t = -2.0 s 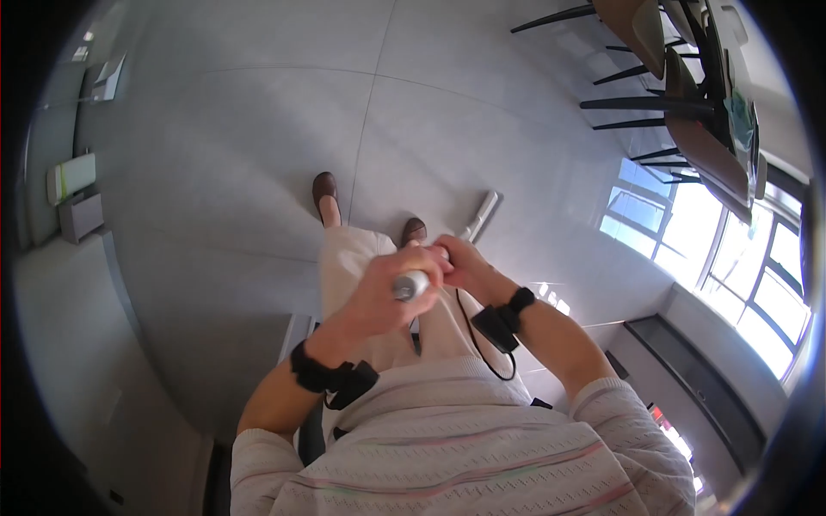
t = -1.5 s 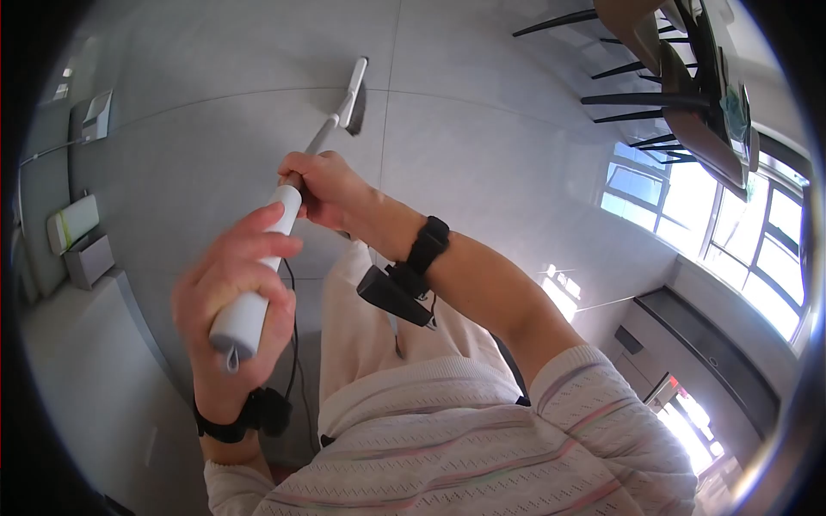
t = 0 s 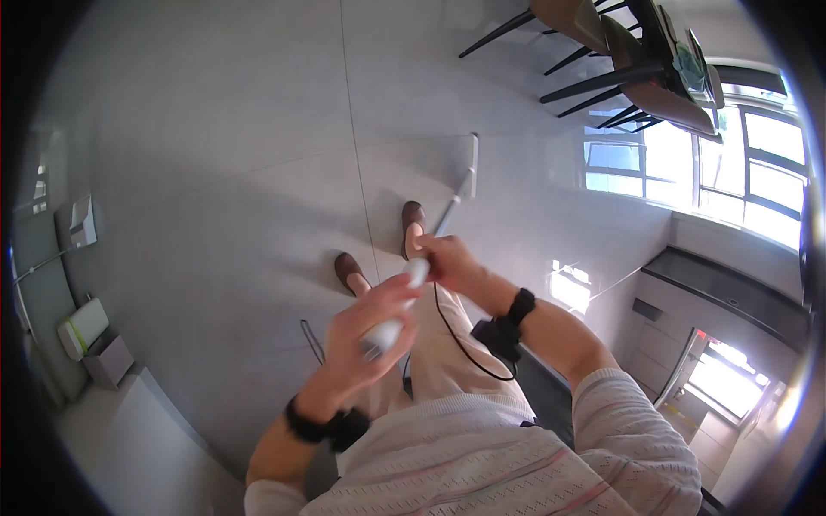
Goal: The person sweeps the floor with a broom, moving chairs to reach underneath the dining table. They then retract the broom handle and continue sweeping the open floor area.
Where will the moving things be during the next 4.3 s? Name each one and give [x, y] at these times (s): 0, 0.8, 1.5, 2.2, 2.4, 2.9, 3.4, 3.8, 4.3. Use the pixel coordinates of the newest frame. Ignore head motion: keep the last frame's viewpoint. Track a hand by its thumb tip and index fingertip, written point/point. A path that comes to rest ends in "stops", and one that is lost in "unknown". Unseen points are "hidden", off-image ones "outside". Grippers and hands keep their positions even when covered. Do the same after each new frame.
white and silver broom: [444, 221] [508, 73] [465, 43] [489, 88] [489, 61] [643, 195] [658, 281] [676, 258] [692, 238]
left hand: [410, 327]/[408, 318] [523, 178]/[509, 161] [518, 78]/[510, 67] [455, 111]/[443, 98] [473, 119]/[471, 90] [583, 177]/[584, 163] [633, 194]/[630, 189] [675, 156]/[675, 154] [717, 136]/[725, 133]
right hand: [417, 240]/[418, 249] [458, 106]/[457, 135] [399, 74]/[401, 89] [429, 103]/[425, 117] [433, 72]/[428, 88] [647, 227]/[638, 235] [655, 316]/[649, 315] [672, 289]/[668, 289] [687, 262]/[685, 263]

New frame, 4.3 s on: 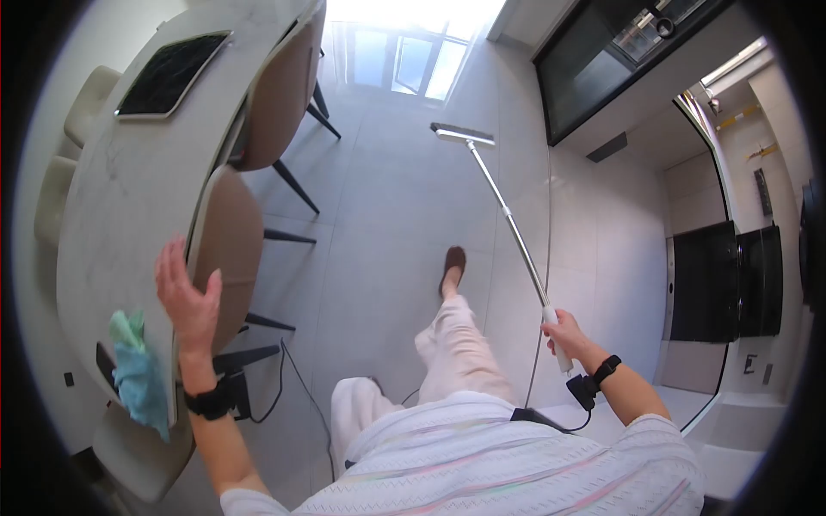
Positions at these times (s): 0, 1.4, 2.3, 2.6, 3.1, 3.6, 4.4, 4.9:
white and silver broom: [516, 235] [479, 167] [434, 80] [462, 181] [479, 218] [467, 78] [399, 58] [436, 165]
left hand: [205, 273]/[180, 239] [215, 250]/[183, 246] [198, 300]/[168, 299] [204, 287]/[172, 282] [214, 256]/[181, 252] [205, 288]/[174, 275] [197, 313]/[166, 314] [210, 259]/[180, 242]
right hand: [544, 327]/[546, 321] [563, 200]/[558, 195] [466, 120]/[468, 122] [547, 220]/[545, 214] [577, 267]/[578, 261] [518, 115]/[520, 116] [426, 77]/[430, 78] [499, 216]/[501, 207]

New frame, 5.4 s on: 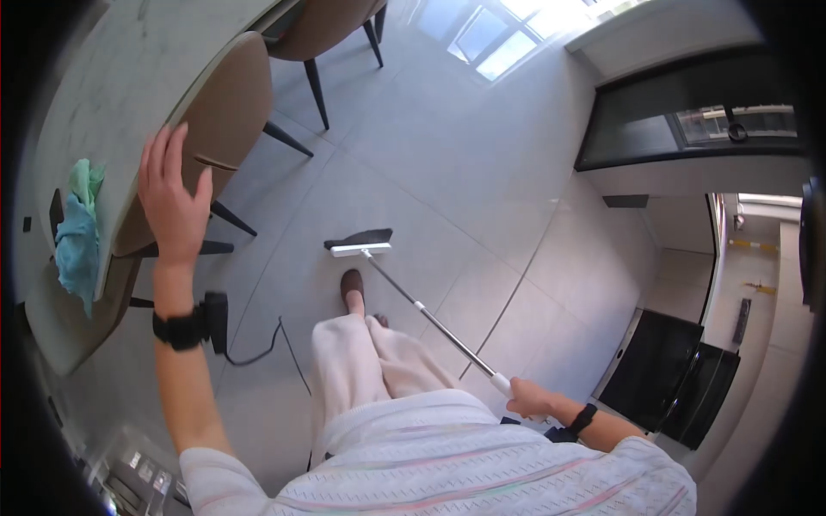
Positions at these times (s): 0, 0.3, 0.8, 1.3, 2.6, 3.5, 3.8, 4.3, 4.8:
white and silver broom: [434, 320] [459, 309] [456, 272] [319, 467] [383, 282] [228, 469] [252, 461] [276, 433] [188, 473]
left hand: [200, 161]/[185, 116] [280, 373]/[271, 348] [282, 441]/[274, 428] [226, 460]/[221, 450] [284, 474]/[278, 466] [272, 505]/[268, 501] [294, 510]/[290, 506] [311, 504]/[307, 500] outside
right hand: [511, 405]/[515, 393] [515, 407]/[513, 382] [457, 339]/[463, 325] outside/[367, 496] [389, 339]/[389, 324] [284, 497]/[270, 487] [324, 497]/[304, 477] [343, 459]/[320, 444] [209, 476]/[197, 465]

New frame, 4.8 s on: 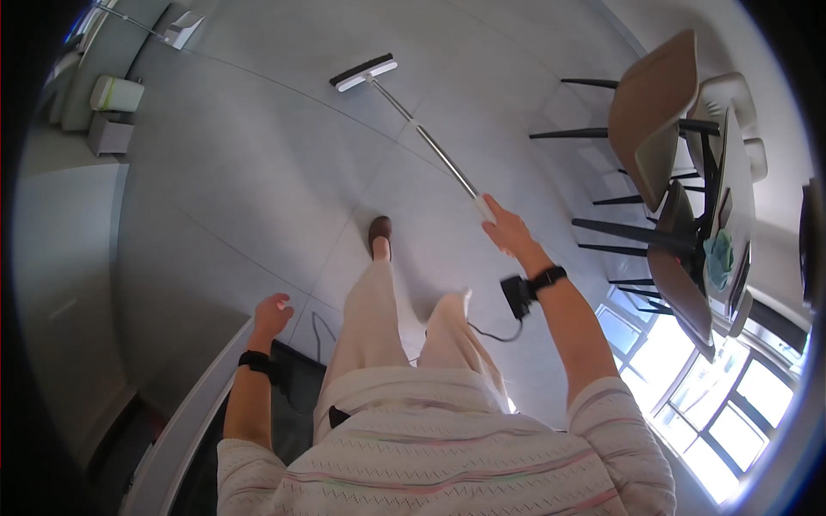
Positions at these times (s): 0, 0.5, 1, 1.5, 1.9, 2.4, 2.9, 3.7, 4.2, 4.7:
white and silver broom: [430, 141] [439, 172] [477, 215] [464, 242] [332, 99] [340, 96] [363, 31] [303, 51] [260, 200] [303, 23]
left hand: [290, 311]/[286, 300] [285, 299]/[283, 289] [294, 303]/[291, 292] [294, 287]/[291, 277] [207, 254]/[209, 247] [186, 225]/[190, 219] [204, 241]/[205, 235] [263, 274]/[261, 269] [284, 311]/[282, 309] [300, 238]/[300, 240]
right hand: [490, 231]/[491, 202] [495, 263]/[498, 230] [536, 323]/[541, 291] [532, 341]/[532, 311] [382, 171]/[388, 145] [373, 209]/[395, 179] [396, 85]/[404, 75] [427, 105]/[426, 109] [318, 140]/[331, 127] outside

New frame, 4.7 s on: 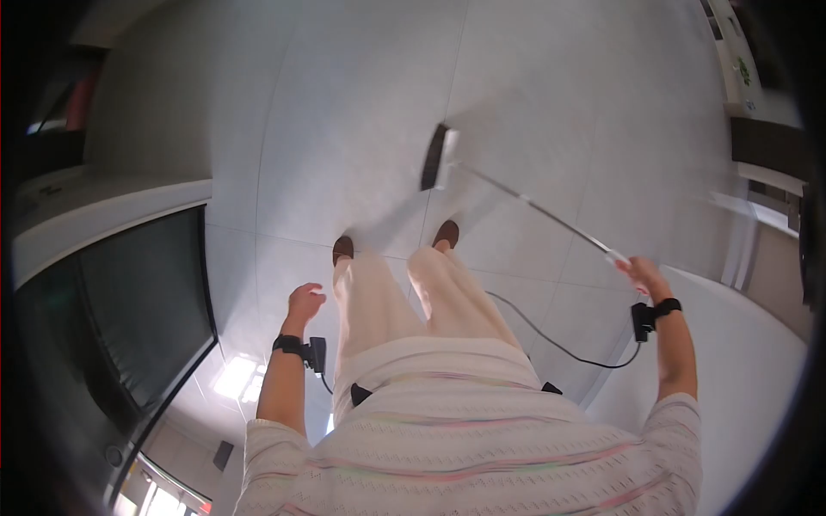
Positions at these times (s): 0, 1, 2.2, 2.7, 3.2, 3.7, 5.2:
white and silver broom: [542, 210] [455, 92] [562, 64] [522, 47] [547, 98] [638, 115] [636, 78]
left hand: [322, 297]/[319, 288] [502, 143]/[508, 137] [575, 114]/[583, 106] [531, 96]/[532, 88] [549, 155]/[557, 150] [636, 158]/[639, 158] [625, 110]/[631, 118]
right hand: [616, 261]/[627, 274] [559, 139]/[548, 133] [645, 143]/[626, 130] [583, 113]/[569, 105] [633, 185]/[611, 170] [695, 186]/[682, 172] [692, 103]/[663, 112]

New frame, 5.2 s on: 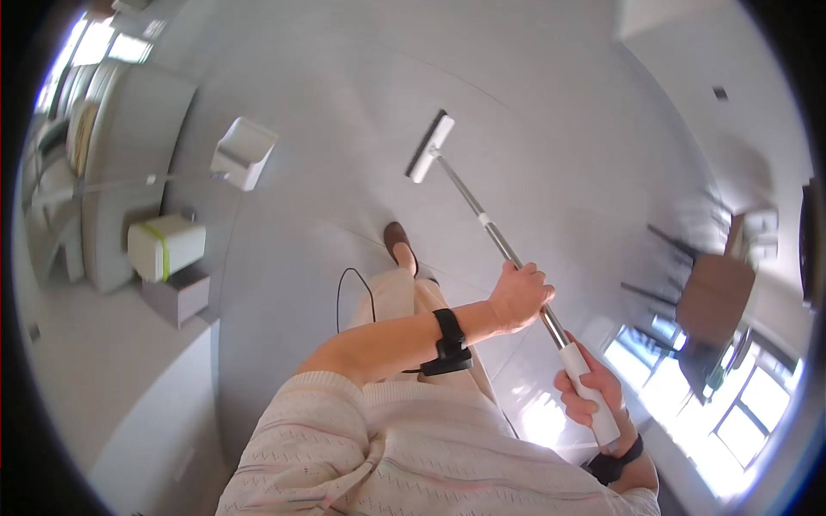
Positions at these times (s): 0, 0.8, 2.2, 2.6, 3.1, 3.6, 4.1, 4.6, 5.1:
white and silver broom: [498, 240] [532, 340] [352, 134] [332, 163] [280, 64] [296, 36] [440, 110] [494, 64] [593, 133]
left hand: [539, 309]/[548, 302] [507, 393]/[515, 379] [257, 192]/[252, 174] [182, 199]/[187, 178] [183, 56]/[184, 49] [158, 49]/[160, 36] [292, 81]/[305, 77] [451, 31]/[461, 21] [578, 108]/[586, 102]
right hand: [589, 388]/[572, 341] [507, 338]/[505, 336] [332, 142]/[334, 148] [316, 179]/[307, 189] [275, 86]/[274, 88] [270, 43]/[263, 50] [407, 135]/[403, 139] [439, 70]/[442, 75] [551, 137]/[544, 141]

